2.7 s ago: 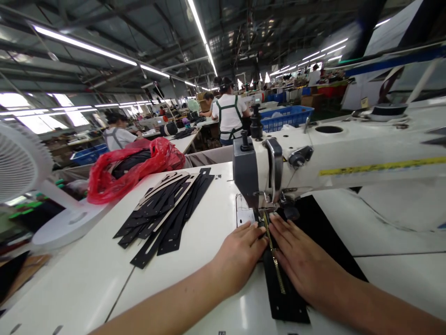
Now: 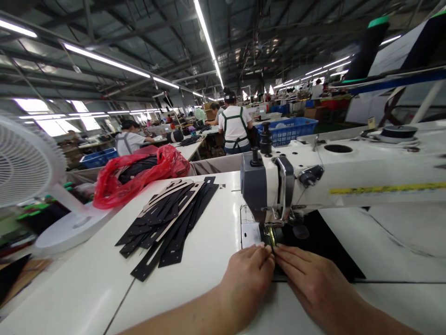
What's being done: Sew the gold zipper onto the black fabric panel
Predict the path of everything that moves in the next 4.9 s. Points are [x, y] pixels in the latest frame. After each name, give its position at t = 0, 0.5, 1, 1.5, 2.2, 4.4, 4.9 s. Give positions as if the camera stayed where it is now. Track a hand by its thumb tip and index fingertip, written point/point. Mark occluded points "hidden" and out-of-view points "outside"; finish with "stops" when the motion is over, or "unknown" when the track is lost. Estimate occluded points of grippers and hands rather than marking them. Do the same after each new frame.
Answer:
black fabric panel with gold zipper and trim: [310, 240] [307, 234] [308, 226] [306, 226] [311, 226] [327, 259] [337, 280]
left hand: [273, 261]/[275, 261] [267, 253]/[272, 254] [263, 249]/[271, 249] [265, 245]/[270, 245] [265, 242]/[270, 244] [268, 307]/[290, 296] [339, 331]/[331, 278]
right hand: [292, 266]/[273, 258] [290, 253]/[270, 245] [283, 242]/[269, 240] [284, 240]/[268, 237] [285, 242]/[271, 240] unknown

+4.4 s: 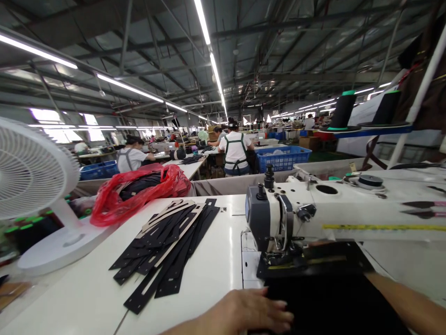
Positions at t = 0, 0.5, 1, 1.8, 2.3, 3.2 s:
black fabric panel with gold zipper and trim: [324, 293] [337, 320] [324, 325] [328, 318] [319, 313] [324, 300]
left hand: outside outside/[331, 318] [269, 293]/[269, 279] [270, 292]/[272, 283] [269, 290]/[269, 277] [268, 292]/[270, 279]

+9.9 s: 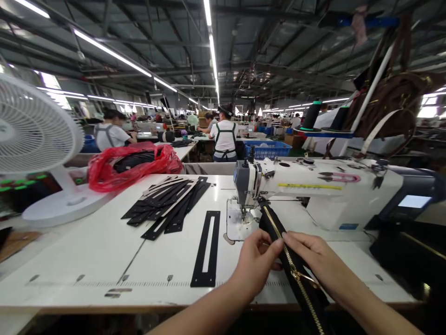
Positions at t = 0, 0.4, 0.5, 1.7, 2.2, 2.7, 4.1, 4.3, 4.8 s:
black fabric panel with gold zipper: [296, 274] [295, 278] [293, 268] [282, 253] [284, 252] [281, 252] stops
black slotted trim strip: [208, 246] [208, 246] [208, 246] [208, 246] [208, 246] [208, 246] [212, 262] [212, 262] [207, 263]
left hand: [288, 237]/[276, 245] [283, 241]/[267, 249] [279, 242]/[265, 249] [259, 269]/[253, 237] [268, 281]/[261, 236] [267, 278]/[259, 227] [203, 289]/[216, 251] [203, 279]/[217, 248] [200, 239]/[213, 232]
right hand: [281, 234]/[282, 255] [282, 237]/[276, 241] [286, 234]/[279, 235] [292, 229]/[289, 229] [296, 239]/[296, 229] [265, 252]/[260, 230] [259, 250]/[253, 233] [257, 252]/[255, 243] [261, 245]/[252, 227]

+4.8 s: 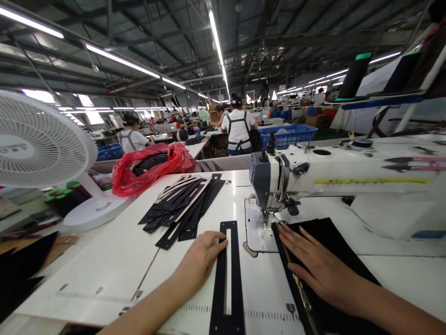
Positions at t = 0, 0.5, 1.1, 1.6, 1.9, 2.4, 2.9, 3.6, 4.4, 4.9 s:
black fabric panel with gold zipper: [322, 272] [318, 278] [316, 273] [317, 277] [317, 279] [315, 277] [319, 279] [308, 253] [306, 245] [305, 246]
black slotted trim strip: [228, 274] [283, 281] [278, 279] [274, 280] [271, 278] [269, 277] [275, 278] [278, 261] [280, 256] [280, 256]
left hand: [215, 250]/[231, 242] [271, 253]/[280, 245] [273, 257]/[282, 244] [270, 257]/[280, 246] [267, 256]/[278, 245] [266, 256]/[276, 247] [270, 253]/[279, 246] [270, 237]/[274, 232] stops
right hand: [293, 261]/[279, 236] [294, 260]/[276, 239] [291, 264]/[275, 238] [287, 266]/[274, 238] [286, 265]/[273, 238] [287, 266]/[274, 238] [291, 267]/[275, 243] [288, 250]/[270, 227] stops

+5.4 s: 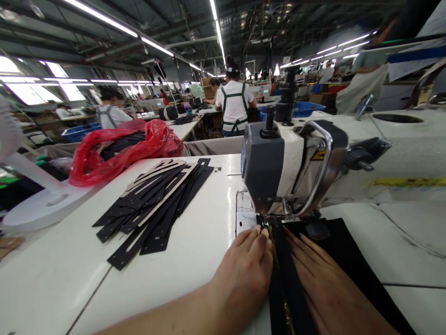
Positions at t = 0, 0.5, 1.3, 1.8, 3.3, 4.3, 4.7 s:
black fabric panel with gold zipper: [326, 279] [328, 280] [331, 274] [326, 256] [315, 236] [320, 240] [318, 240]
black slotted trim strip: [284, 282] [285, 279] [284, 275] [284, 256] [277, 237] [282, 239] [280, 235]
left hand: [272, 254]/[276, 246] [276, 252]/[282, 246] [273, 266]/[279, 261] [271, 245]/[274, 243] [262, 258]/[273, 236] [277, 253]/[278, 245] [274, 255]/[280, 247]
right hand: [299, 278]/[273, 241] [299, 272]/[271, 241] [305, 273]/[280, 244] [298, 248]/[274, 226] [287, 247]/[274, 245] [283, 230]/[281, 233] [285, 215]/[285, 225]

